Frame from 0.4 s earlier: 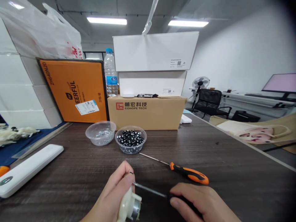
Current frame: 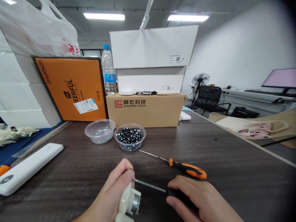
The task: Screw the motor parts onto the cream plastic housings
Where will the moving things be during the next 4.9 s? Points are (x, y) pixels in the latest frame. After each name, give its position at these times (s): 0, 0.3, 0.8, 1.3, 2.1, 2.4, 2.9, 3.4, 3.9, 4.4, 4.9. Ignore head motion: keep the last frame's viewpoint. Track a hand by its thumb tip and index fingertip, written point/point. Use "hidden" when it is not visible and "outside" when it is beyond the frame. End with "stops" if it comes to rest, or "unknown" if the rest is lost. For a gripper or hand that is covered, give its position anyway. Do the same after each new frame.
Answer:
black-handled screwdriver: hidden (169, 193) (174, 190) (169, 193) (170, 192) (175, 186) (169, 191) (168, 191) (168, 192) (168, 194) (170, 192)

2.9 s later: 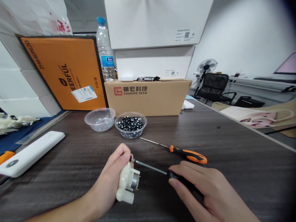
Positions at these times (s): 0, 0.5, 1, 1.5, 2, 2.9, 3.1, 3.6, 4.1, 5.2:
cream plastic housing with motor: (128, 181) (128, 183) (128, 184) (129, 184) (130, 185) (130, 190) (129, 191) outside outside outside
black-handled screwdriver: (170, 175) (169, 175) (169, 176) (169, 177) (171, 176) (173, 165) (173, 162) (177, 186) (168, 194) (173, 184)
left hand: (131, 150)/(127, 161) (131, 150)/(128, 161) (130, 151)/(128, 162) (133, 152)/(129, 164) (133, 152)/(130, 165) (136, 156)/(131, 169) (136, 158)/(132, 170) (153, 196)/(150, 203) (165, 199)/(161, 205) (155, 179)/(151, 209)
right hand: (177, 173)/(177, 188) (176, 176)/(177, 192) (175, 175)/(171, 186) (169, 177)/(166, 176) (172, 176)/(173, 178) (169, 164)/(165, 164) (169, 164)/(171, 173) (167, 192)/(166, 191) (159, 203)/(157, 216) (163, 200)/(170, 204)

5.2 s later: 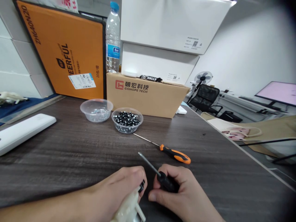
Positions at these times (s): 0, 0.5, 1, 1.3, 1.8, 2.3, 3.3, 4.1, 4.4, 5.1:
black-handled screwdriver: (161, 177) (165, 178) (163, 183) (163, 180) (166, 182) (166, 183) (165, 183) (160, 182) (159, 179) (159, 179)
small silver screw: hidden (152, 191) (146, 190) (146, 189) (146, 192) (145, 192) (145, 195) (143, 192) (143, 190) (144, 190)
left hand: (147, 171)/(140, 196) (146, 174)/(141, 190) (148, 178)/(141, 186) (145, 174)/(141, 180) (147, 173)/(141, 181) (146, 178)/(141, 182) (149, 177)/(142, 183) (147, 170)/(142, 185) (146, 169)/(140, 184) (147, 168)/(141, 182)
right hand: (150, 190)/(156, 193) (150, 194)/(151, 192) (140, 203)/(149, 203) (142, 199)/(148, 196) (144, 199)/(149, 200) (143, 196)/(147, 200) (143, 201)/(146, 202) (139, 197)/(146, 199) (140, 193)/(147, 196) (142, 191)/(148, 195)

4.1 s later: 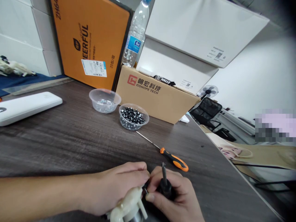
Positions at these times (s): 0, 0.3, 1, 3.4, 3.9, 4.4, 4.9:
cream plastic housing with motor: (128, 207) (128, 205) (128, 207) hidden hidden (124, 163) (126, 167)
black-handled screwdriver: (165, 185) (163, 181) (163, 181) hidden hidden (167, 165) (164, 168)
small silver screw: (146, 191) (146, 189) (147, 189) hidden hidden (132, 148) (133, 150)
left hand: (153, 170)/(143, 184) (154, 169)/(142, 182) (155, 168)/(143, 181) (160, 191)/(147, 188) unknown

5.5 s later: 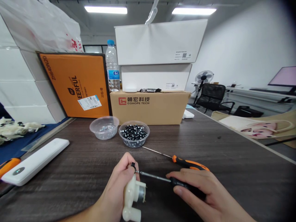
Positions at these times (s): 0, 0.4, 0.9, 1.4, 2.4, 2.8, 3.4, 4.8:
cream plastic housing with motor: (134, 194) (134, 197) (133, 195) (132, 193) (130, 188) (129, 186) stops
black-handled screwdriver: (173, 181) (173, 182) (172, 182) (171, 176) (165, 166) stops
small silver screw: (137, 172) (138, 173) (137, 172) (136, 170) (132, 166) stops
left hand: (138, 163)/(134, 172) (138, 166)/(134, 175) (136, 164)/(132, 173) (133, 163)/(130, 171) (129, 162)/(127, 169) stops
right hand: (174, 185)/(168, 176) (174, 186)/(169, 179) (178, 185)/(173, 176) (180, 176)/(184, 171) (182, 157)/(187, 176) (183, 160)/(189, 182) (185, 159)/(188, 175) (183, 160)/(189, 179)

